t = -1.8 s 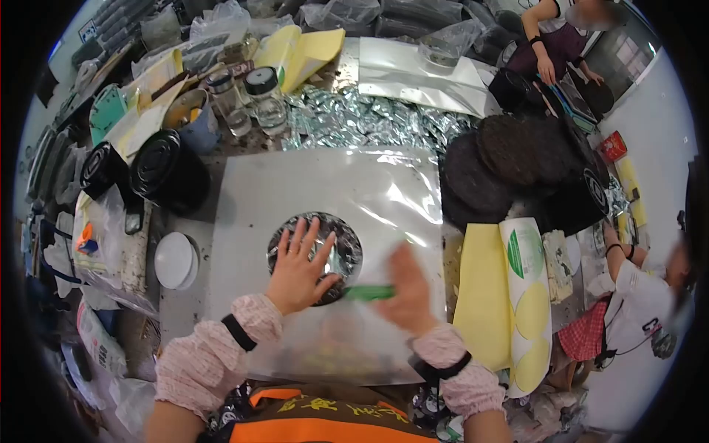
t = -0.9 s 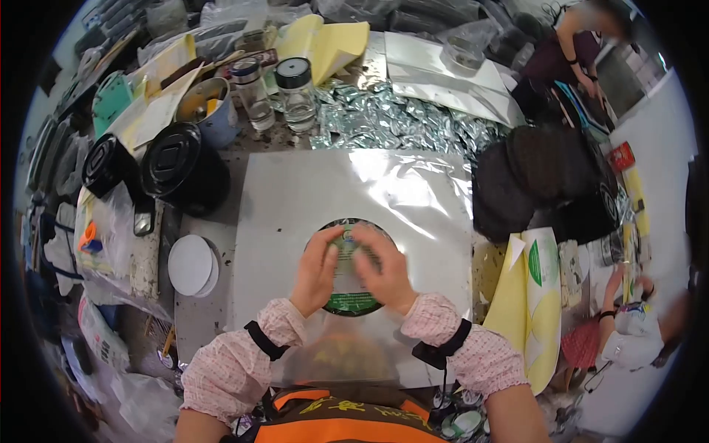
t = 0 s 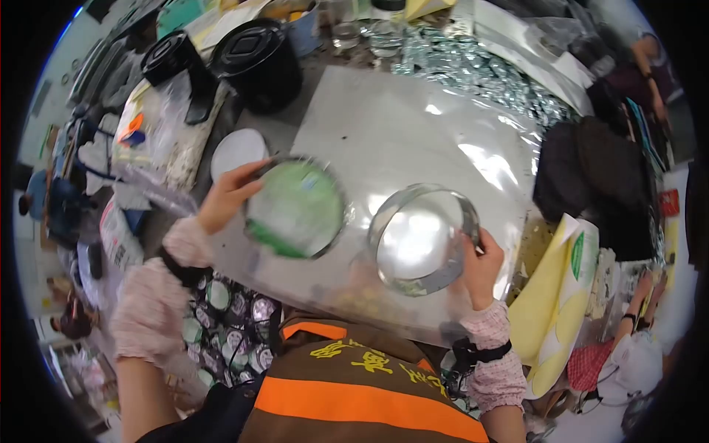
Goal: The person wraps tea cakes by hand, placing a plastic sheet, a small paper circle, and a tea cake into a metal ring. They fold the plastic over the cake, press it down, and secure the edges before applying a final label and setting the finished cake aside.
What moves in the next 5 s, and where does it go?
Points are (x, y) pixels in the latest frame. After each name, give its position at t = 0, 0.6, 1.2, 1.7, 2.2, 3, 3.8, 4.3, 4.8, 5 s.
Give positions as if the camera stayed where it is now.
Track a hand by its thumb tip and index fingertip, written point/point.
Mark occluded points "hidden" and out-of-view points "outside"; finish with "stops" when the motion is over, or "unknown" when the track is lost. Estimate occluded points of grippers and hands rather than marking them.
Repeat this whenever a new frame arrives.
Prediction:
metal ring: (423, 239) (405, 262) (359, 244) (403, 195) (403, 195) hidden hidden hidden hidden hidden
dark round tea cake: (602, 161) (602, 161) (602, 161) (602, 161) (602, 158) (417, 187) stops
round black plastic tray: (248, 48) (248, 48) (248, 48) (248, 48) (248, 48) (248, 48) (249, 34) (436, 177) (411, 189) (410, 188)
dark round tea cake: hidden hidden hidden hidden hidden (610, 146) (604, 159) (590, 136) (523, 126) (480, 160)
left hand: (261, 183)/(270, 163) (276, 278)/(277, 271) (295, 253)/(295, 247) (245, 178)/(243, 172) (242, 175)/(235, 177) (315, 187)/(318, 181) (249, 63)/(249, 58) (421, 244)/(441, 215) (425, 227)/(446, 196) (428, 194)/(433, 175)
right hand: (465, 235)/(465, 227) (412, 318)/(429, 306) (377, 289)/(389, 262) (478, 353)/(480, 340) (607, 183)/(614, 193) (459, 196)/(473, 182) (604, 189)/(604, 192) (592, 170)/(594, 165) (537, 156)/(531, 138) (505, 172)/(499, 151)

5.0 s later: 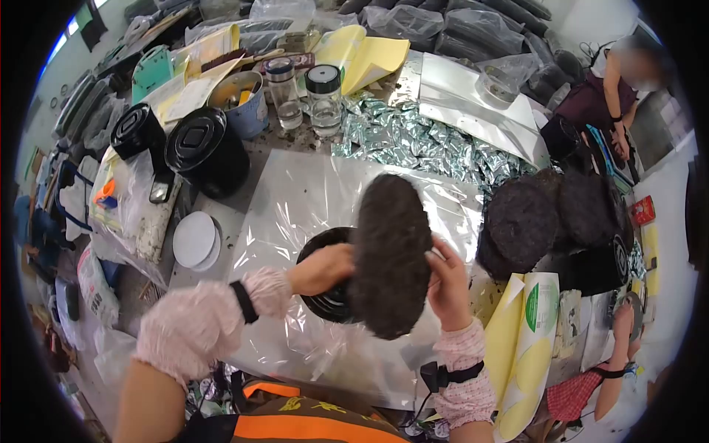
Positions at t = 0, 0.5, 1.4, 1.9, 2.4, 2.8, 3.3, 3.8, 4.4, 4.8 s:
clear plastic sheet: (349, 275) (349, 275) (345, 280) (350, 275) (374, 280) (371, 251) (366, 255) (347, 277) (351, 283) (350, 283)
dark round tea cake: (391, 256) (339, 278) (335, 280) (336, 282) (334, 277) (343, 280) (342, 269) (337, 265) (328, 250) (332, 246)
left hand: (355, 280)/(364, 260) (322, 260)/(327, 230) (300, 362)/(307, 344) (307, 321)/(291, 260) (338, 297)/(336, 283) (337, 303)/(336, 267) (345, 279)/(344, 263) (354, 303)/(362, 258) (359, 296)/(365, 259) (362, 295)/(367, 259)
right hand: (429, 255)/(426, 233) (310, 301)/(324, 246) (317, 298)/(328, 247) (318, 298)/(327, 247) (431, 344)/(437, 318) (357, 281)/(391, 248) (384, 275)/(396, 254) (354, 284)/(354, 278) (410, 161)/(417, 163) (388, 160)/(401, 159)

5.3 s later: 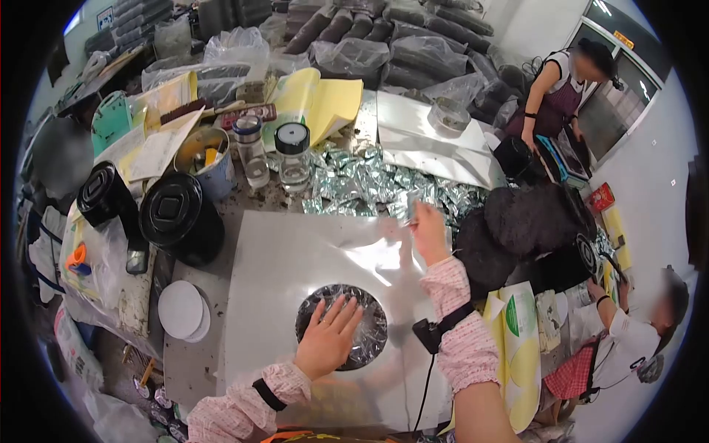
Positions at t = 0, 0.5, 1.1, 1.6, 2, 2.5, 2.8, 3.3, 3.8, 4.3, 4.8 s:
metal ring: hidden hidden (341, 327) (341, 327) (341, 327) (341, 327) (341, 327) (338, 329) (347, 362) (348, 353) (279, 424)
small silver sachet: (405, 208) (370, 263) (365, 331) (361, 327) (357, 326) hidden hidden hidden hidden hidden hidden
round green label: (520, 313) (520, 313) (520, 313) (522, 312) (493, 274) (348, 328) (348, 325) (342, 332) (342, 330) hidden hidden
left hand: (349, 338)/(359, 311) (347, 337)/(338, 296) (360, 345)/(355, 304) (361, 341)/(355, 302) (361, 340)/(352, 302) (358, 346)/(363, 321) (336, 329)/(334, 300) (367, 349)/(362, 314) (299, 324)/(297, 306) (217, 416)/(216, 410) (249, 380)/(249, 380)
right hand: (416, 204)/(407, 207) (377, 259)/(379, 260) (377, 339)/(378, 332) (513, 318)/(517, 313) (458, 324)/(473, 302) (361, 323)/(364, 288) (316, 346)/(315, 306) (356, 299)/(352, 295) (391, 347)/(390, 333) (370, 381)/(380, 356) outside/(327, 435)

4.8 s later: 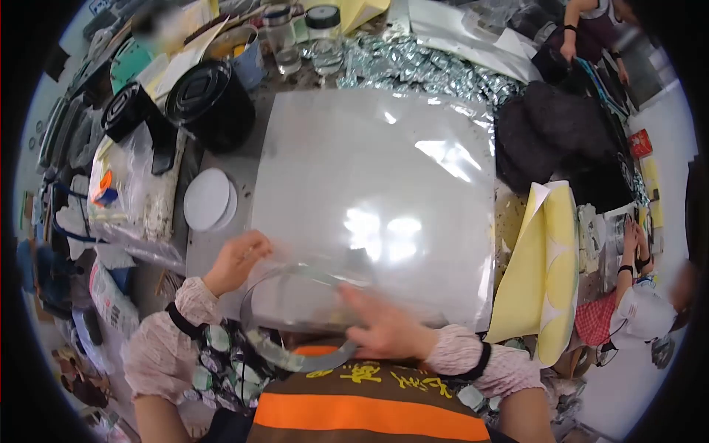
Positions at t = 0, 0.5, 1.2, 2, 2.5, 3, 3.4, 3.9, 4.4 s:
metal ring: (301, 317) (374, 201) (374, 201) hidden hidden hidden hidden hidden hidden
dark round tea cake: (556, 120) (556, 120) (557, 121) (375, 195) (374, 196) (374, 196) (374, 196) hidden hidden
round black plastic tray: (198, 91) (198, 91) (198, 91) (198, 91) (201, 81) (381, 189) (381, 193) hidden hidden
dark round tea cake: hidden hidden hidden (571, 100) (559, 114) (521, 92) (472, 100) (400, 165) (392, 168)
left hand: (271, 259)/(272, 259) (228, 217)/(228, 212) (216, 210)/(214, 209) (210, 117)/(204, 110) (200, 109)/(200, 103) (364, 250)/(366, 233) (391, 234)/(407, 193) (349, 184)/(348, 153) (355, 195)/(375, 157)
right hand: (353, 351)/(354, 330) (412, 342)/(403, 326) (547, 130)/(549, 123) (399, 265)/(396, 226) (574, 143)/(574, 147) (535, 135)/(534, 125) (490, 141)/(484, 127) (444, 175)/(436, 163) (361, 234)/(360, 174)

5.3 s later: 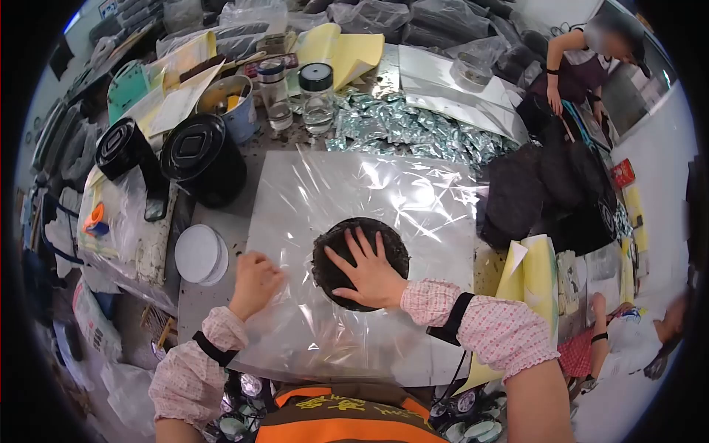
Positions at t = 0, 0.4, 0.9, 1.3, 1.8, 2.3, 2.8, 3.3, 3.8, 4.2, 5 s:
yellow label backing sheet: (526, 288) (526, 288) (526, 288) (526, 288) (526, 288) (526, 288) (526, 288) (526, 288) (526, 288) (526, 288) (539, 310)
clear plastic sheet: (360, 266) (366, 265) (393, 270) (386, 232) (381, 234) (356, 266) (357, 270) (357, 271) (356, 267) (355, 265) (350, 265)
dark round tea cake: (360, 264) (362, 262) (374, 267) (385, 264) (380, 255) (367, 251) (365, 229) (371, 226) (369, 249) (372, 254) (391, 259)
small silver sachet: hidden hidden hidden hidden hidden hidden hidden (481, 153) (485, 128) (364, 254) (377, 264)
left hand: (275, 277)/(272, 270) (317, 301)/(321, 245) (355, 273)/(355, 260) (349, 286)/(349, 258) (372, 268)/(367, 251) (358, 265)/(362, 250) (380, 280)/(374, 244) (381, 280)/(374, 243) (379, 280)/(375, 243) (377, 278)/(356, 227) (381, 288)/(377, 239)
right hand: (337, 290)/(330, 245) (339, 290)/(329, 250) (481, 278)/(485, 257) (374, 265)/(389, 235) (421, 198)/(406, 189) (372, 255)/(379, 256) (461, 175)/(463, 176) (474, 151)/(478, 146) (485, 131)/(487, 131) (379, 261)/(380, 245) (516, 267)/(525, 262)

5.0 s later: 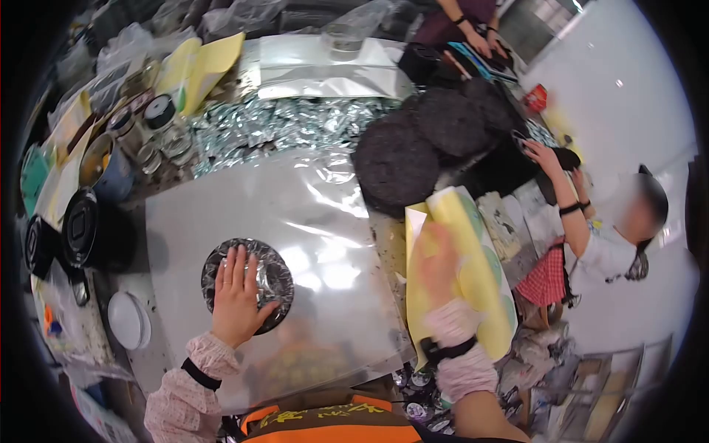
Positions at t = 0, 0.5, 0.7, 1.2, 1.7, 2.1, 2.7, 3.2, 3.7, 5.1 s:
metal ring: (248, 287) (248, 287) (248, 287) (248, 287) (248, 287) (248, 287) (248, 287) (248, 287) (239, 306) (235, 405)
round green label: hidden (505, 323) (505, 323) (505, 323) (504, 322) (541, 346) (235, 290) (234, 284) (243, 293) hidden
right hand: (417, 238)/(427, 228) (415, 299)/(429, 280) (448, 240)/(456, 220) (477, 334)/(487, 325) (485, 335)/(490, 330) (543, 343)/(544, 342) (258, 330)/(264, 291) (229, 314)/(215, 275) (231, 270)/(227, 264) (286, 419)/(279, 408)

